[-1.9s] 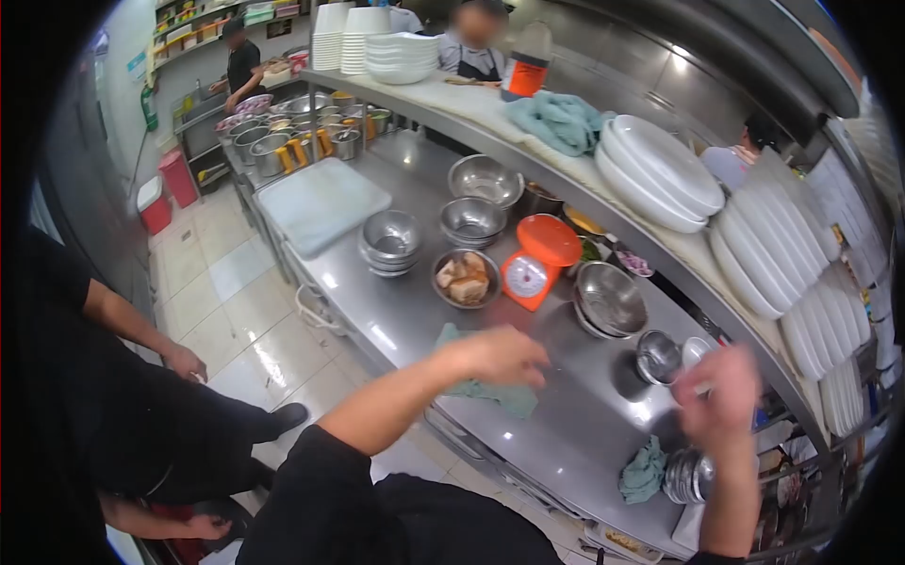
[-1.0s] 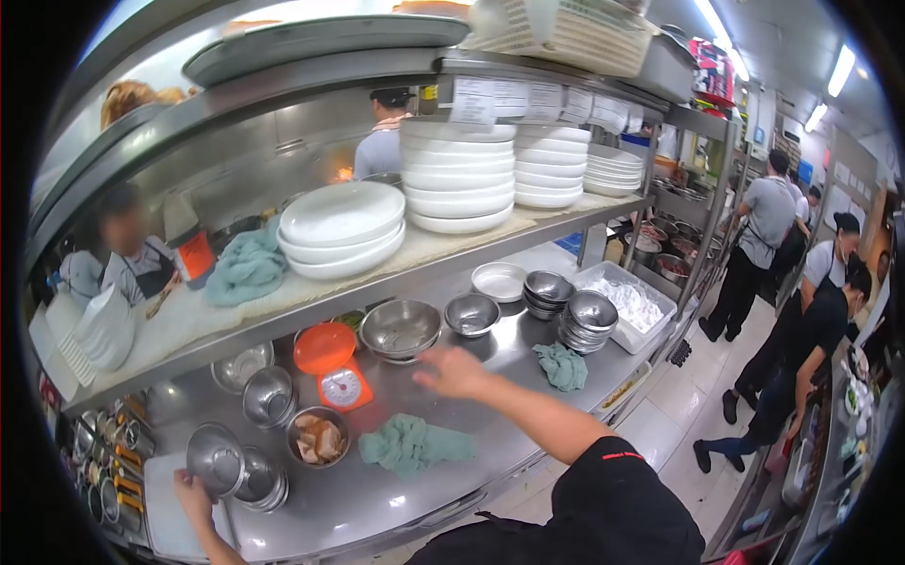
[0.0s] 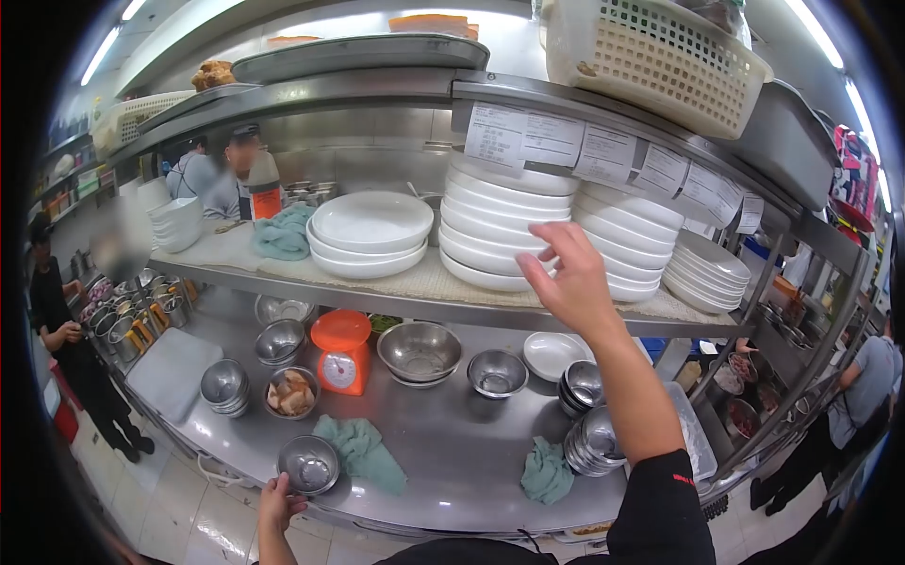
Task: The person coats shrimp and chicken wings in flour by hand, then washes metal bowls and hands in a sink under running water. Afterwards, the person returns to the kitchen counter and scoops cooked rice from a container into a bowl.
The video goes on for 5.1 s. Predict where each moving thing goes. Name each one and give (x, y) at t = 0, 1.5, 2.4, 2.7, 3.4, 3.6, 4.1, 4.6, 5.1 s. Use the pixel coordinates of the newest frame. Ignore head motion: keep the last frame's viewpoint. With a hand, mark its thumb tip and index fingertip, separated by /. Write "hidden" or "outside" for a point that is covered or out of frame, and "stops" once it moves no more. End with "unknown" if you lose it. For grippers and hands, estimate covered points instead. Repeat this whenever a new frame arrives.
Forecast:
small steel bowl: (308, 465) (310, 466) (310, 465) (310, 466) (308, 469) (302, 474) (293, 450) stops
small steel bowl: (496, 373) (496, 373) (496, 373) (496, 373) (496, 373) (496, 373) (447, 430) outside hidden
left hand: (282, 474)/(288, 480) (287, 476)/(292, 481) (277, 468)/(289, 478) (275, 468)/(296, 487) (289, 483)/(292, 476) (284, 485)/(286, 478) (353, 423)/(365, 416) outside unknown
right hand: (525, 261)/(536, 232) (741, 228)/(753, 200) (487, 189)/(501, 142) (491, 172)/(502, 123) (370, 467)/(369, 447) (422, 414)/(436, 396) (431, 463)/(442, 460) outside unknown

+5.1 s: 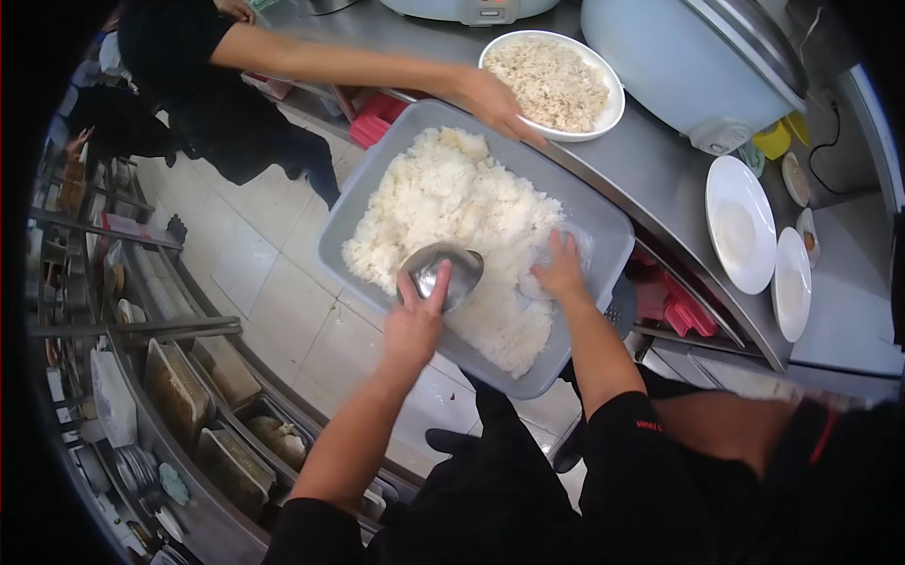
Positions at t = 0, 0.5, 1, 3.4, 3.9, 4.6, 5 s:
small steel bowl: (440, 275) (460, 276) (476, 290) hidden hidden (431, 271) (408, 273)
clear plastic bag: (553, 264) (509, 266) (509, 258) hidden hidden (416, 286) (406, 307)
left hand: (424, 313)/(439, 262) (475, 307)/(431, 273) (473, 305)/(440, 297) unknown
right hand: (540, 262)/(551, 233) (509, 251)/(508, 247) (506, 238)/(507, 234) unknown

